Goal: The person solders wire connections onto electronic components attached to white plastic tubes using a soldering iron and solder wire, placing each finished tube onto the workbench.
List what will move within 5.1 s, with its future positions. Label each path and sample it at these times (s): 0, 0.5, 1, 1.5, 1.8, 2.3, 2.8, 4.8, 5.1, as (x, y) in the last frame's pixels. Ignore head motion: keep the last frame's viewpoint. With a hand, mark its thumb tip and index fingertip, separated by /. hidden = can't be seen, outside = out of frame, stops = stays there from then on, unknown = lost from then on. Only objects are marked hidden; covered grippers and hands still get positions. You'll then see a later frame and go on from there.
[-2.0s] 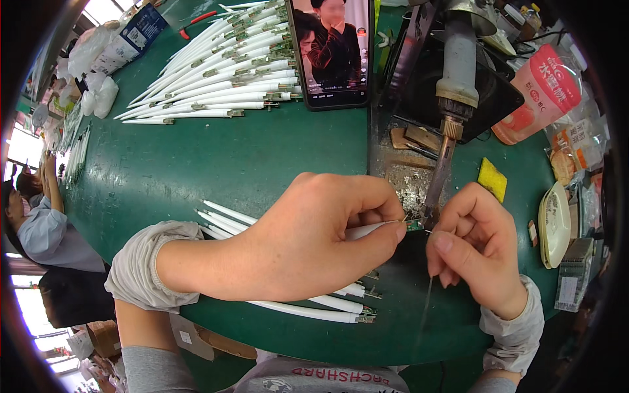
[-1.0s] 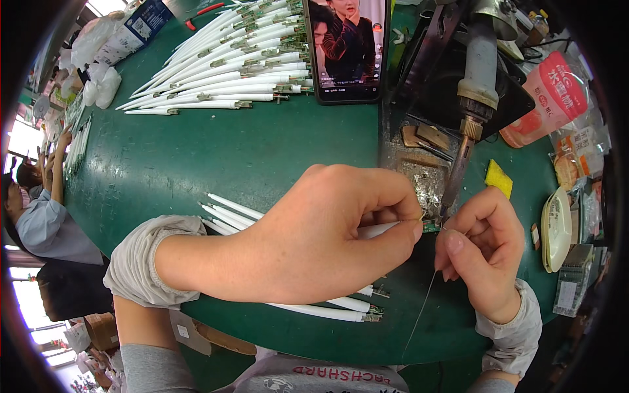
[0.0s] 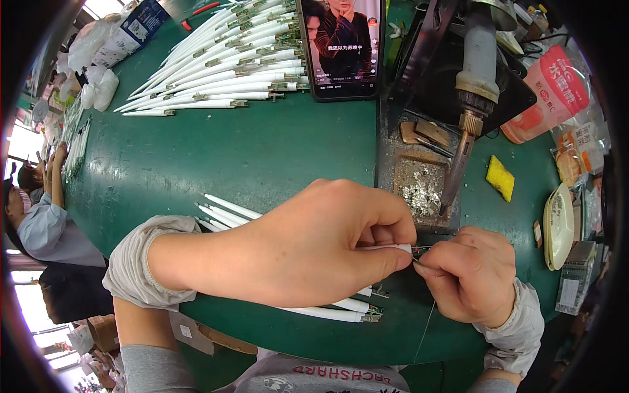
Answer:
thin solder wire: (431, 309) (425, 281) (420, 277) (434, 279) (436, 278) (431, 279) (430, 279) (415, 282) (423, 295)
white tube with circuit board: (378, 249) (372, 229) (375, 225) (366, 233) (370, 244) (373, 252) (309, 218) stops
white tube with circuit board: hidden hidden hidden hidden hidden hidden hidden (373, 239) (418, 228)
left hand: (396, 262)/(395, 252) (399, 238)/(399, 230) (408, 228)/(408, 224) (395, 240)/(396, 230) (390, 253)/(395, 235) (381, 264)/(389, 246) (311, 154)/(309, 139) (395, 259)/(388, 246) (397, 241)/(397, 229)
right hand: (417, 260)/(429, 252) (448, 234)/(454, 219) (447, 230)/(452, 217) (457, 214)/(459, 210) (451, 215)/(457, 209) (443, 218)/(449, 214) (437, 223)/(444, 217) (419, 256)/(427, 231) (424, 255)/(431, 234)

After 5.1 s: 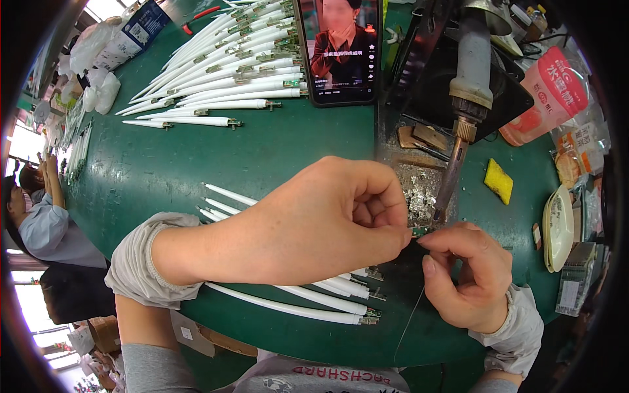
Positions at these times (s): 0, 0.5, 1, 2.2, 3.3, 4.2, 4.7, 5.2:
thin solder wire: (420, 298) (420, 298) (422, 298) (414, 282) (416, 286) (414, 287) (424, 283) (425, 282)
white tube with circuit board: (415, 232) (418, 228) (418, 226) (377, 225) (419, 242) (370, 241) (370, 228) (375, 232)
left hand: (394, 245)/(394, 233) (396, 239)/(395, 228) (396, 238)/(393, 227) (400, 237)/(399, 223) (399, 253)/(393, 247) (391, 252)/(392, 240) (396, 234)/(395, 229) (403, 238)/(403, 231)
right hand: (421, 258)/(427, 238) (426, 256)/(428, 235) (427, 257)/(429, 233) (448, 236)/(451, 230) (424, 271)/(423, 251) (425, 254)/(434, 240) (440, 238)/(453, 230) (437, 241)/(459, 231)

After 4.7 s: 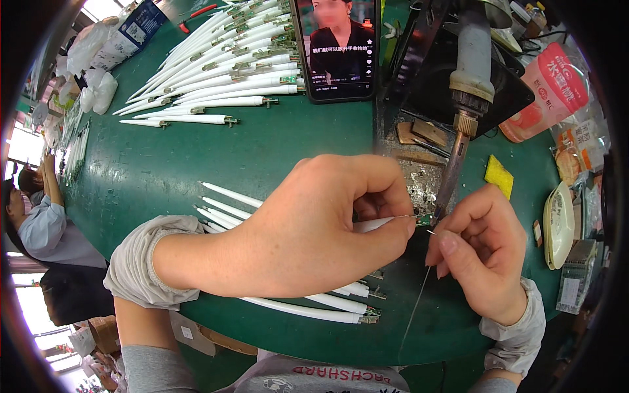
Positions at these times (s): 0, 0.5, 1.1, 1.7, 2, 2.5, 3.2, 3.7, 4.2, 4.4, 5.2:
thin solder wire: (425, 282) (426, 281) (420, 277) (415, 281) (415, 281) (416, 270) (408, 287) (411, 285) stops
white tube with circuit board: (369, 226) (373, 230) (367, 247) (360, 254) (357, 253) (284, 212) hidden hidden hidden hidden hidden
white tube with circuit board: (190, 118) (190, 118) (190, 118) (190, 118) (190, 118) (246, 162) (376, 258) (370, 253) (364, 231) stops
left hand: (396, 232)/(394, 227) (402, 236)/(403, 229) (392, 253)/(395, 244) (386, 260)/(389, 248) (386, 265)/(390, 250) (237, 135)/(236, 124) (378, 268)/(388, 244) (389, 265)/(387, 253) (396, 238)/(394, 232) (397, 233)/(395, 230) (395, 237)/(390, 232)
right hand: (441, 236)/(453, 228) (438, 239)/(460, 229) (439, 224)/(451, 213) (427, 225)/(440, 216) (427, 223)/(439, 215) (426, 225)/(438, 216) (418, 262)/(418, 240) (430, 252)/(430, 230) (437, 241)/(449, 236) (440, 234)/(451, 226) (440, 241)/(450, 230)

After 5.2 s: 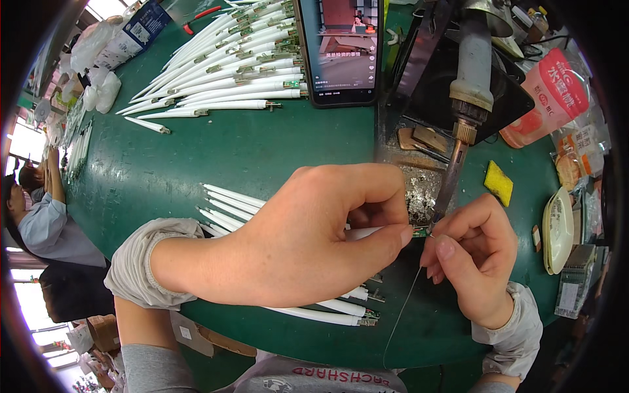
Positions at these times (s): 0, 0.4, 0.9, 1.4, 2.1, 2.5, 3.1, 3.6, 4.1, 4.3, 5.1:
white tube with circuit board: (360, 234) (364, 234) (429, 223) (415, 229) (262, 204) (291, 213) hidden hidden hidden hidden hidden
white tube with circuit board: (232, 105) (232, 105) (232, 105) (232, 105) (232, 105) (277, 145) (394, 256) (361, 251) (372, 252) (370, 252) (387, 251)
left hand: (394, 240)/(390, 235) (398, 244)/(395, 236) (406, 235)/(402, 226) (392, 239)/(392, 230) (354, 273)/(360, 259) (256, 113)/(259, 101) (349, 259)/(370, 240) (382, 261)/(384, 247) (379, 261)/(390, 243) stops
right hand: (438, 244)/(448, 234) (438, 242)/(449, 230) (440, 237)/(450, 223) (445, 226)/(452, 218) (422, 239)/(434, 231) (419, 240)/(431, 231) (413, 261)/(417, 236) (414, 260)/(420, 239) (412, 258)/(417, 243) stops

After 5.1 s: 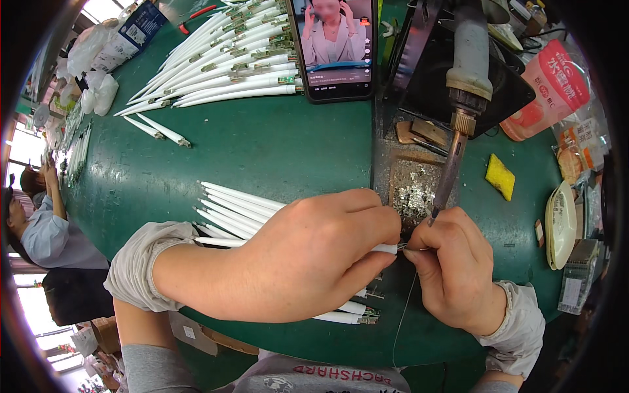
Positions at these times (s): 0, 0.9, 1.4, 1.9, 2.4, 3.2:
thin solder wire: (411, 289) (424, 285) (422, 285) (429, 286) (429, 302) (426, 308)
white tube with circuit board: (383, 249) (367, 227) (425, 224) (414, 227) (368, 244) (375, 245)
left hand: (380, 258)/(388, 244) (399, 236)/(393, 228) (405, 236)/(399, 231) (394, 240)/(389, 235) (391, 252)/(392, 243) (385, 256)/(394, 239)
right hand: (411, 253)/(416, 239) (439, 232)/(453, 222) (443, 234)/(458, 221) (438, 238)/(455, 219) (418, 251)/(426, 230) (419, 254)/(424, 242)

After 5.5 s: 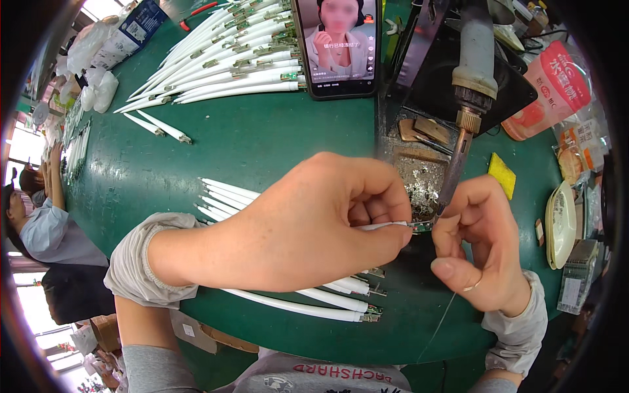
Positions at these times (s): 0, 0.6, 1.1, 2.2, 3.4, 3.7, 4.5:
thin solder wire: (447, 308) (437, 308) (436, 289) (432, 288) (434, 287) (433, 287) (428, 291)
white tube with circuit board: (371, 227) (425, 211) (428, 211) (425, 214) (373, 252) (369, 257) (247, 196)
left hand: (394, 242)/(393, 233) (400, 228)/(400, 218) (409, 226)/(404, 219) (405, 227)/(401, 225) (399, 264)/(401, 255) (395, 270)/(398, 258) (350, 278)/(363, 239)
right hand: (425, 262)/(443, 223) (462, 277)/(464, 260) (465, 213)/(460, 214) (466, 212)/(458, 214) (465, 216)/(462, 217) (456, 218)/(453, 218) (440, 224)/(441, 224)

